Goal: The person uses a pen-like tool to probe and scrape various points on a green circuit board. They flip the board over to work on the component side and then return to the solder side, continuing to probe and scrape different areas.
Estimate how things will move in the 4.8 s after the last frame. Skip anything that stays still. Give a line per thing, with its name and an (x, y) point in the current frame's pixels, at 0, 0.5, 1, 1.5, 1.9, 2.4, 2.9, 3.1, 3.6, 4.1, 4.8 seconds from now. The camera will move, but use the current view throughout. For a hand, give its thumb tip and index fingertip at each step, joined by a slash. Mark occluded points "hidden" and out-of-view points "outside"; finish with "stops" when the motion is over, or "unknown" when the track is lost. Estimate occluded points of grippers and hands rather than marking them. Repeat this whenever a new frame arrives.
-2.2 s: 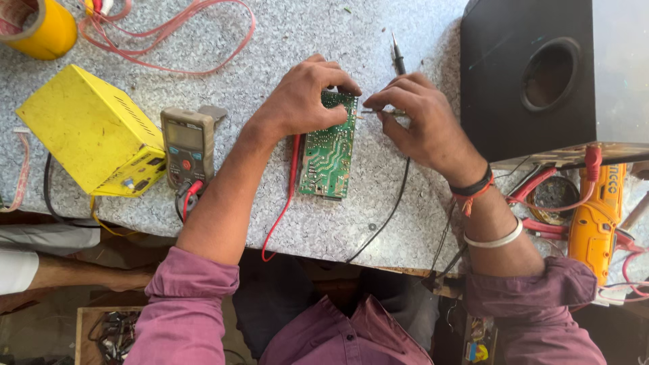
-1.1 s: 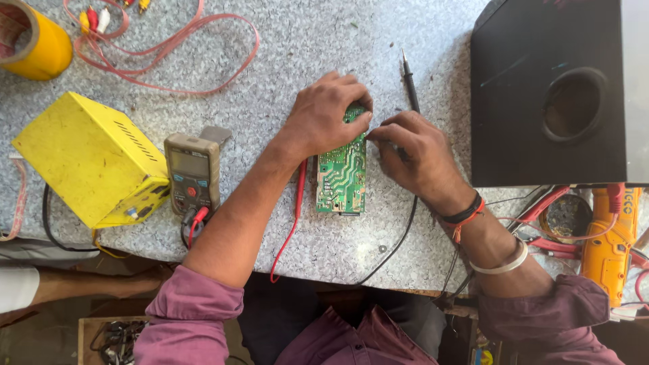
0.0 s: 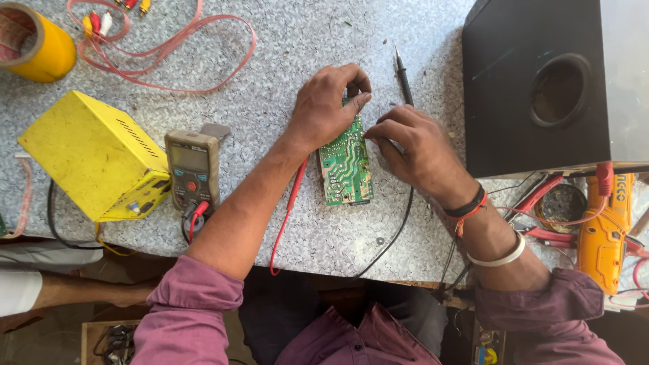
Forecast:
pen-like tester screwdriver: (396, 148) (395, 147) (394, 145) (394, 147) (391, 146) (400, 139) (393, 146) (395, 142) (419, 121) (419, 137) (436, 126)
right hand: (377, 140)/(370, 134) (378, 142)/(370, 135) (376, 141)/(369, 132) (375, 143)/(367, 134) (374, 143)/(368, 136) (376, 142)/(374, 120) (373, 149)/(370, 138) (374, 143)/(373, 132) (391, 112)/(393, 99) (422, 110)/(404, 88) (397, 125)/(388, 121)

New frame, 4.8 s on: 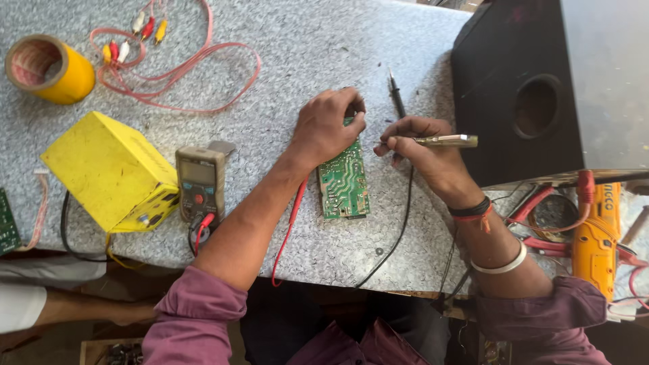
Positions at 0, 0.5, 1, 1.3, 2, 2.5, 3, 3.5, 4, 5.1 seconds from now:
green and brown circuit board: (342, 168) (343, 169) (344, 170) (343, 170) (339, 168) (338, 169) (339, 167) (339, 167) (337, 168) (378, 143)
pen-like tester screwdriver: (430, 141) (413, 146) (414, 145) (412, 146) (408, 148) (407, 147) (407, 142) (406, 140) (406, 149) (438, 116)
left hand: (362, 116)/(357, 111) (366, 118)/(361, 113) (368, 119)/(363, 116) (368, 118)/(362, 113) (362, 120)/(358, 117) (361, 118)/(359, 115) (362, 120)/(360, 115) (363, 119)/(360, 113) (368, 128)/(363, 121) (384, 99)/(380, 90)
right hand: (393, 140)/(385, 137) (379, 151)/(372, 150) (380, 149)/(372, 153) (379, 152)/(372, 155) (378, 153)/(366, 152) (375, 154)/(364, 151) (373, 151)/(365, 149) (375, 148)/(366, 148) (377, 161)/(367, 152) (405, 124)/(401, 117)

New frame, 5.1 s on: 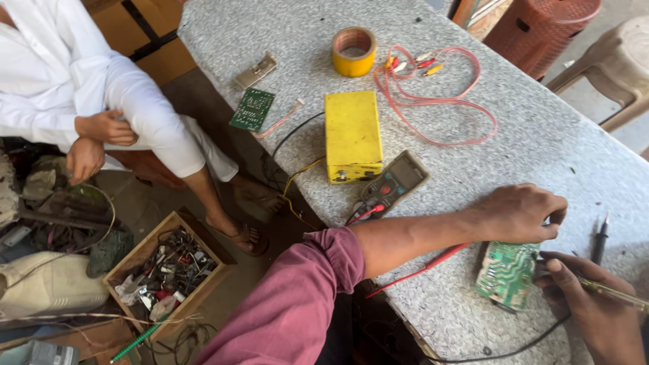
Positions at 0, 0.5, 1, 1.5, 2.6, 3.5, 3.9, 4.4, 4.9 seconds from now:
green and brown circuit board: (512, 262) (537, 270) (552, 260) (520, 261) (537, 206) (552, 238) (551, 244) (550, 247) (546, 240)
pen-like tester screwdriver: (598, 288) (594, 281) (621, 291) (595, 289) (585, 283) (607, 296) (614, 299) (622, 301) (605, 295)
left hand: (553, 232)/(553, 222) (588, 230)/(585, 212) (594, 237)/(583, 232) (549, 227)/(557, 227) (544, 182)/(544, 168) (532, 218)/(551, 214) (542, 208)/(540, 220) (543, 216)/(539, 224) (534, 216)/(541, 216)
right hand: (555, 268)/(550, 259) (562, 266)/(574, 252) (590, 269)/(591, 251) (569, 260)/(557, 245) (556, 259)/(559, 243) (580, 259)/(566, 255) (584, 259)/(572, 257) (591, 258)/(577, 258) (579, 253)/(570, 253)

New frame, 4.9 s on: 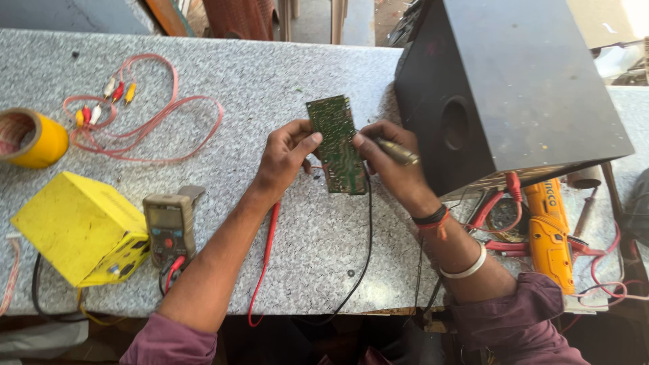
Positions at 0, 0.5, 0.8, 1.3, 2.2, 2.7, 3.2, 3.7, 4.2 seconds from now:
green and brown circuit board: (338, 145) (326, 145) (322, 147) (323, 148) (319, 154) (311, 152) stops
pen-like tester screwdriver: (391, 149) (387, 148) (376, 152) (375, 158) (383, 149) (387, 146) (377, 150) (363, 160) (366, 161)
left hand: (317, 136)/(324, 130) (323, 149)/(325, 130) (322, 143)/(322, 125) (338, 157)/(326, 119) (306, 142)/(341, 128) (277, 113)/(332, 121) (259, 105)/(321, 112) (254, 106)/(322, 114) (261, 112)/(329, 116)
right hand: (356, 137)/(356, 140) (349, 145)/(349, 146) (340, 152)/(342, 151) (340, 158)/(340, 153) (368, 133)/(347, 130) (372, 140)/(362, 140) (360, 150)/(355, 146) (347, 165)/(341, 157) (351, 165)/(345, 159)

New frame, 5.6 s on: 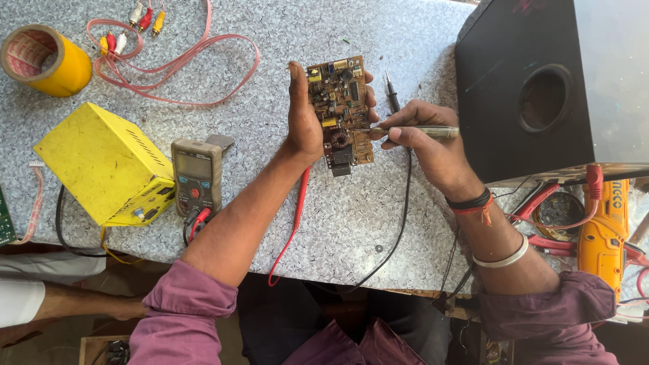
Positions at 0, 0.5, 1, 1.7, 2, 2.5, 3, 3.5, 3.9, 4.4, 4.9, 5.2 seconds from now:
green and brown circuit board: (340, 114) (337, 112) (328, 100) (339, 109) (332, 105) (338, 109) (344, 116) (344, 119) (346, 122) (347, 125) (346, 126) (341, 128)
pen-like tester screwdriver: (411, 131) (411, 132) (394, 145) (399, 145) (385, 158) (430, 130) (425, 121) (416, 122) (405, 132) (418, 118) (420, 120) (412, 115)
left hand: (289, 68)/(365, 76) (286, 70)/(360, 75) (270, 59)/(348, 60) (298, 80)/(361, 78) (283, 68)/(357, 72) (285, 58)/(361, 68) (308, 58)/(367, 75) (312, 62)/(369, 80) (314, 64)/(370, 84) (318, 65)/(375, 86) (318, 68)/(373, 90) (313, 66)/(367, 87)
right hand: (394, 130)/(388, 128) (389, 132)/(386, 128) (373, 148)/(368, 138) (378, 151)/(374, 141) (362, 154)/(353, 149) (400, 121)/(389, 118) (397, 111)/(392, 111) (394, 114)/(391, 101) (382, 129)/(378, 112) (399, 110)/(396, 97) (401, 109)/(398, 98) (397, 105)/(389, 96)

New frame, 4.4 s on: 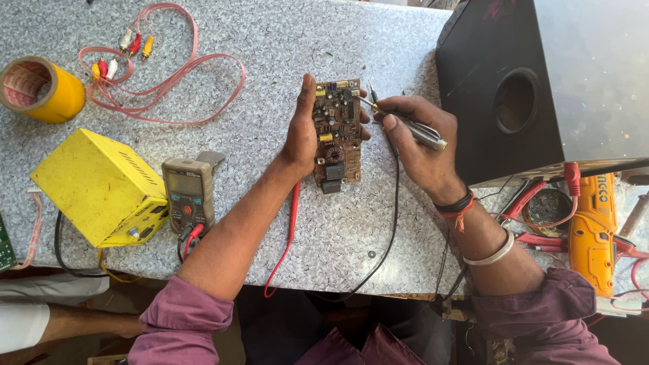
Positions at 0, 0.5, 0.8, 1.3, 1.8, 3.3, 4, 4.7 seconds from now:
green and brown circuit board: (337, 134) (336, 135) (331, 137) (337, 141) (354, 148) (353, 157) (341, 134) (343, 137)
pen-like tester screwdriver: (405, 124) (406, 125) (399, 120) (426, 111) (401, 116) (401, 119) (399, 123) (417, 114)
left hand: (304, 78)/(362, 94) (303, 81)/(360, 98) (299, 79)/(354, 96) (323, 95)/(362, 101) (333, 106)/(374, 95) (354, 110)/(352, 136) (312, 84)/(312, 117) (323, 86)/(316, 119)
right hand: (385, 117)/(382, 104) (387, 116)/(383, 105) (383, 112)/(376, 104) (407, 95)/(405, 74) (381, 111)/(373, 99) (375, 109)/(369, 107) (372, 112)/(361, 113) (403, 105)/(388, 101)

